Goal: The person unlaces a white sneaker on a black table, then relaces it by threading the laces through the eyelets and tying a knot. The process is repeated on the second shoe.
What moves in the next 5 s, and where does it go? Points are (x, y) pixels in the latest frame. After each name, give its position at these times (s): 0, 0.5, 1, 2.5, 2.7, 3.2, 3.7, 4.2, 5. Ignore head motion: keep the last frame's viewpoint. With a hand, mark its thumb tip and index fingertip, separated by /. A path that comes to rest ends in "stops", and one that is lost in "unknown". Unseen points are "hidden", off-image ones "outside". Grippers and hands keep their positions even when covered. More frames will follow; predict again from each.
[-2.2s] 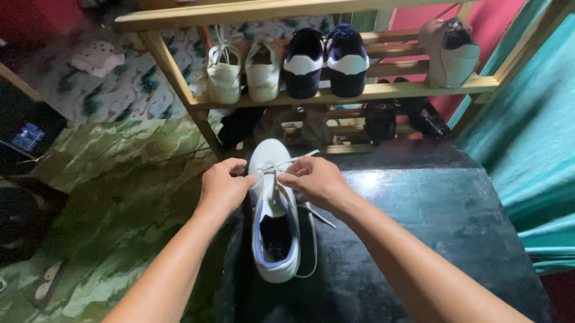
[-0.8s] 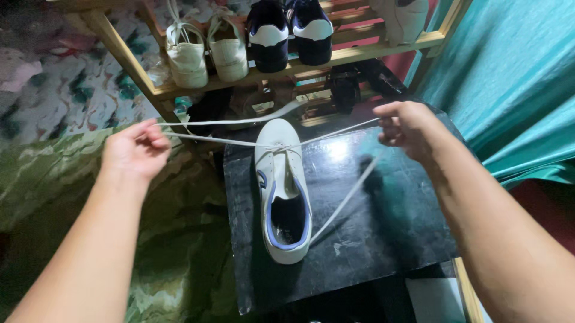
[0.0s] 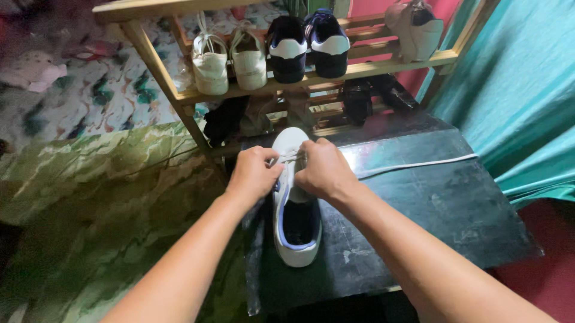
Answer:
white sneaker with blue trim: (295, 197) (312, 197) stops
white shoelace: (288, 160) (303, 158) (300, 161) (323, 142) (322, 142) (301, 162) (301, 162) (305, 160) (282, 171)
left hand: (277, 162)/(276, 154) (286, 166)/(288, 157) (292, 166)/(288, 167) (254, 173)/(254, 175) (260, 169)/(260, 170) (290, 164)/(287, 163) (293, 163)/(290, 161) (301, 166)/(297, 167) (166, 198)/(166, 197)
right hand: (301, 171)/(303, 151) (319, 167)/(323, 164) (308, 159)/(317, 148) (357, 31)/(356, 36) (352, 23)/(348, 26) (311, 163)/(311, 158) (309, 175)/(308, 167) (308, 175)/(308, 166) (304, 172)/(309, 168)

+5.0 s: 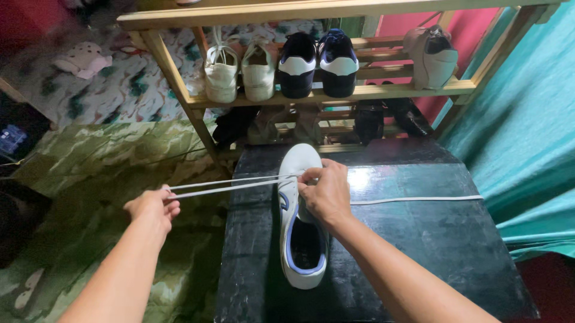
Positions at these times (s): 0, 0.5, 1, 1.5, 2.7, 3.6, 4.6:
white sneaker with blue trim: (302, 215) (302, 215) (315, 216) (317, 211) (318, 213) (312, 216) (318, 214)
white shoelace: (283, 179) (292, 179) (319, 178) (337, 197) (340, 195) (317, 176) (321, 169)
left hand: (167, 193)/(167, 192) (299, 194)/(283, 183) (317, 191)/(298, 190) (317, 187)/(294, 182) (317, 187)/(301, 176) (311, 181)/(310, 179) (315, 164)/(321, 157)
right hand: (297, 186)/(302, 182) (298, 186)/(302, 183) (353, 165)/(353, 164) (544, 203)/(560, 202) (390, 231)/(398, 234) (320, 170)/(327, 172) (323, 159)/(319, 159)

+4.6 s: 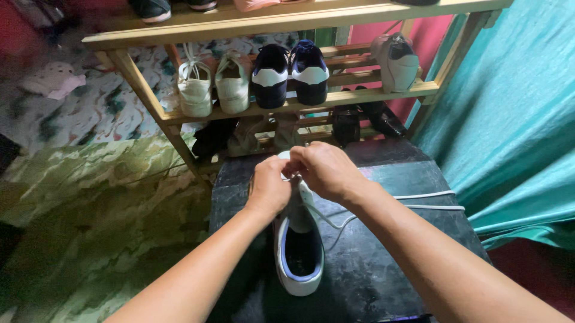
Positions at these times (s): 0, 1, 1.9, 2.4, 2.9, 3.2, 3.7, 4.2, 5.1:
white shoelace: (297, 179) (286, 183) (279, 182) (280, 186) (283, 186) (280, 190) (287, 188) (298, 187) (310, 187)
left hand: (292, 174)/(297, 167) (242, 102)/(240, 104) (180, 142)/(182, 145) (175, 197)/(175, 203) (173, 202)/(157, 206) (212, 186)/(211, 181) (283, 193)/(285, 190) (299, 191)/(297, 187) (308, 188)/(303, 190)
right hand: (298, 169)/(295, 169) (351, 134)/(351, 133) (363, 137)/(365, 130) (309, 164)/(310, 162) (303, 183)/(305, 179) (300, 184)/(301, 178) (295, 195)/(296, 183) (302, 189)/(304, 187) (313, 188)/(314, 188)

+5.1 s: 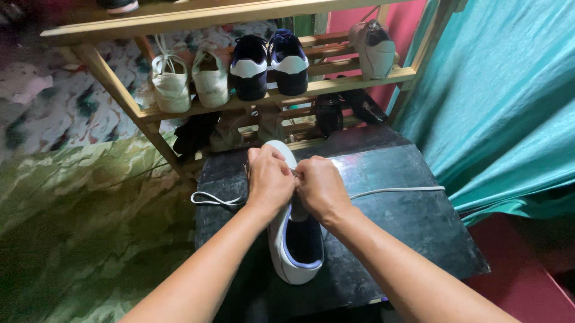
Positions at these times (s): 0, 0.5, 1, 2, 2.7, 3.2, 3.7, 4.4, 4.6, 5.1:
white sneaker with blue trim: (290, 213) (295, 198) (294, 194) (298, 193) (274, 201) stops
white shoelace: (295, 175) (281, 168) (285, 167) (297, 162) (276, 167) (272, 168) (275, 168) (273, 169) (263, 165) (273, 157)
left hand: (293, 177)/(289, 179) (186, 190)/(183, 189) (99, 279)/(83, 282) (241, 172)/(243, 173) (269, 173)/(268, 170) (241, 183)/(240, 181) (259, 179)/(256, 176) (236, 185)/(231, 186) (241, 168)/(238, 168) (194, 169)/(191, 172)
right hand: (298, 176)/(299, 176) (308, 169)/(311, 165) (307, 165)/(310, 159) (316, 169)/(319, 167) (282, 171)/(292, 169) (283, 169)/(286, 168) (284, 162)/(288, 160) (315, 174)/(320, 169) (270, 174)/(275, 154) (273, 131)/(280, 131)

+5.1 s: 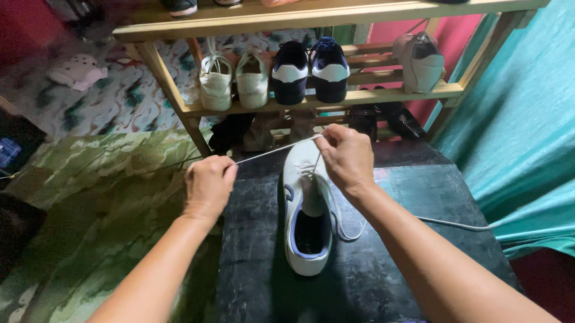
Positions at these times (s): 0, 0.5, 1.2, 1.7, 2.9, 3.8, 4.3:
white shoelace: (313, 161) (319, 161) (319, 163) (306, 168) (303, 171) (300, 171) (294, 173)
left hand: (236, 164)/(232, 167) (253, 153)/(250, 155) (212, 184)/(211, 182) (275, 171)/(270, 173) (300, 176)/(293, 178) (296, 162)/(296, 163) (181, 144)/(185, 135)
right hand: (317, 136)/(323, 137) (318, 87)/(323, 97) (349, 85)/(347, 94) (295, 112)/(302, 56) (311, 187)/(310, 179) stops

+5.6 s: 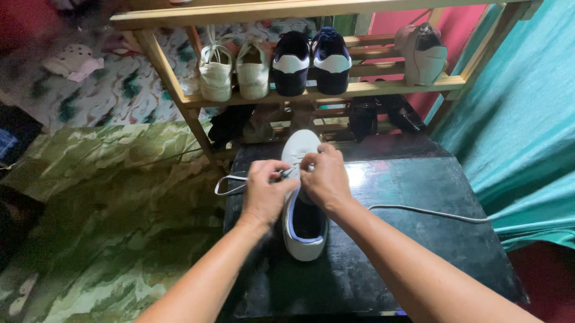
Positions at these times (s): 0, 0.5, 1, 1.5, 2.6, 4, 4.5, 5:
white shoelace: (293, 168) (302, 167) (331, 163) (334, 176) (311, 169) (319, 160) (334, 158) (317, 163)
left hand: (293, 186)/(285, 173) (301, 180)/(298, 167) (301, 189)/(291, 171) (301, 190)/(290, 164) (298, 191)/(283, 161) (311, 167)/(313, 153) (336, 124)/(330, 124) (285, 98)/(283, 104)
right hand: (301, 171)/(303, 167) (304, 170)/(311, 168) (461, 144)/(448, 136) (503, 192)/(502, 199) (321, 178)/(325, 176) (327, 159)/(323, 154) (337, 128)/(344, 119) (358, 117)/(361, 116)

